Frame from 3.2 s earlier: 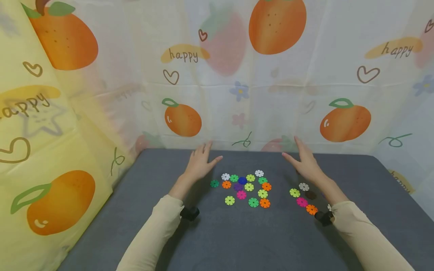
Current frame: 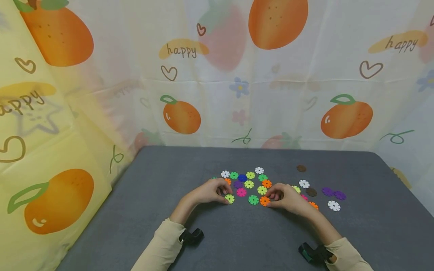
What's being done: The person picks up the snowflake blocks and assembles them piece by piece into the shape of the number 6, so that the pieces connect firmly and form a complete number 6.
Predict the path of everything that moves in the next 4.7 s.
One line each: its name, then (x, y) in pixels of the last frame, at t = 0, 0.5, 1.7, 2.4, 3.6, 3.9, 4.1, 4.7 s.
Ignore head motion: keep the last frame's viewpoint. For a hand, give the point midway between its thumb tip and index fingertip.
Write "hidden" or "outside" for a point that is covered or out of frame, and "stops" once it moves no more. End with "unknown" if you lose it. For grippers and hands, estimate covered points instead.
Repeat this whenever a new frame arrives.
yellow-green snowflake block: (230, 199) (231, 198) (241, 185) (244, 186) (241, 185) (243, 187) (244, 188) (246, 191)
orange snowflake block: (265, 201) (266, 201) (261, 187) (259, 186) (258, 185) (256, 187) stops
left hand: (227, 198) (229, 197) (236, 182) (240, 183) (239, 183) (240, 184) (240, 185) (242, 187)
right hand: (262, 200) (263, 199) (257, 188) (255, 189) (253, 188) (253, 190) (253, 191) (251, 194)

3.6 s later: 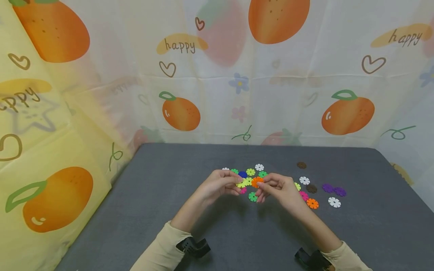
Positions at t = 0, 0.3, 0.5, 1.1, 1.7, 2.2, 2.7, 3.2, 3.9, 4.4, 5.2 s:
yellow-green snowflake block: (241, 183) (243, 184) (244, 186) (246, 189) (246, 188) (245, 194) (241, 191) (240, 191) (240, 189) (239, 190) (241, 194)
orange snowflake block: (258, 182) (256, 184) (256, 184) (255, 186) (254, 185) (254, 189) (249, 187) (249, 187) (248, 186) (248, 187) (249, 191)
green snowflake block: (253, 196) (253, 196) (253, 196) (253, 196) (253, 196) (253, 196) (253, 196) (253, 196) (259, 199) (260, 190) (259, 191)
left hand: (239, 180) (240, 182) (240, 183) (242, 185) (245, 184) (247, 189) (244, 185) (243, 186) (243, 184) (242, 185) (245, 190)
right hand: (253, 186) (253, 188) (253, 188) (251, 191) (250, 189) (249, 190) (251, 192) (249, 198) (253, 197) (254, 189) (253, 188)

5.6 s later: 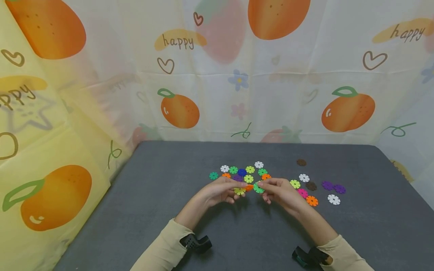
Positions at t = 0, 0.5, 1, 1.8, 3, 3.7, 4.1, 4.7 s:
yellow-green snowflake block: (239, 190) (239, 192) (237, 186) (240, 188) (243, 189) (241, 180) (238, 181) (239, 183)
green snowflake block: (258, 187) (258, 189) (261, 182) (260, 183) (259, 184) (262, 182) (264, 179) (260, 182)
right hand: (253, 185) (252, 186) (257, 181) (256, 182) (253, 182) (258, 179) (261, 179) (257, 182)

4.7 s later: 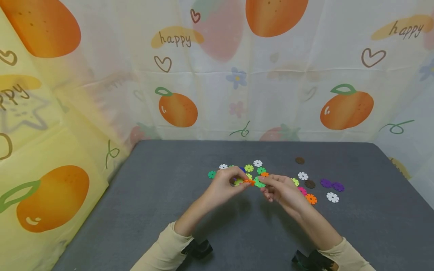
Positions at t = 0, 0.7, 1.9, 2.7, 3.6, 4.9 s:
yellow-green snowflake block: (238, 182) (239, 181) (240, 182) (242, 188) (232, 190) (232, 191)
orange snowflake block: (249, 182) (249, 181) (250, 182) (249, 183) (239, 187) (238, 186)
green snowflake block: (259, 181) (258, 181) (258, 182) (257, 182) (247, 186) (246, 185)

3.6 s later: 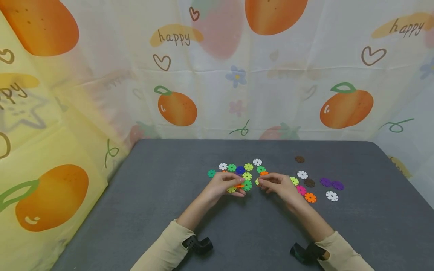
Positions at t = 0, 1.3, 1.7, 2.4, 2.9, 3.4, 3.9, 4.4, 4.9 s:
orange snowflake block: (239, 186) (238, 185) (235, 183) (237, 184) (238, 185) (234, 180) (236, 181) (236, 182) (232, 179)
green snowflake block: (247, 185) (245, 184) (243, 182) (244, 182) (244, 183) (241, 178) (243, 179) (244, 180) (241, 176)
left hand: (241, 181) (238, 181) (237, 179) (238, 180) (239, 180) (235, 176) (237, 177) (238, 179) (235, 174)
right hand: (254, 179) (258, 186) (255, 183) (249, 187) (249, 186) (249, 182) (249, 183) (249, 183) (251, 180)

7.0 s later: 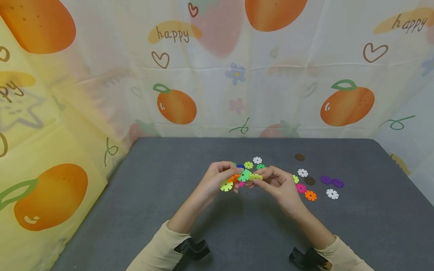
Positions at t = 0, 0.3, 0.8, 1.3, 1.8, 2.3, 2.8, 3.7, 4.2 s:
yellow-green snowflake block: (227, 186) (227, 187) (232, 188) (232, 186) (233, 192) (232, 193) (230, 193) (228, 192) (227, 192)
green snowflake block: (244, 175) (245, 177) (247, 177) (246, 176) (246, 180) (241, 180) (241, 182) (238, 181) (237, 181)
yellow-green snowflake block: (256, 177) (255, 178) (255, 179) (253, 176) (253, 179) (246, 177) stops
right hand: (253, 182) (251, 183) (250, 183) (252, 179) (250, 180) (260, 177) (260, 174) (259, 173) (254, 175)

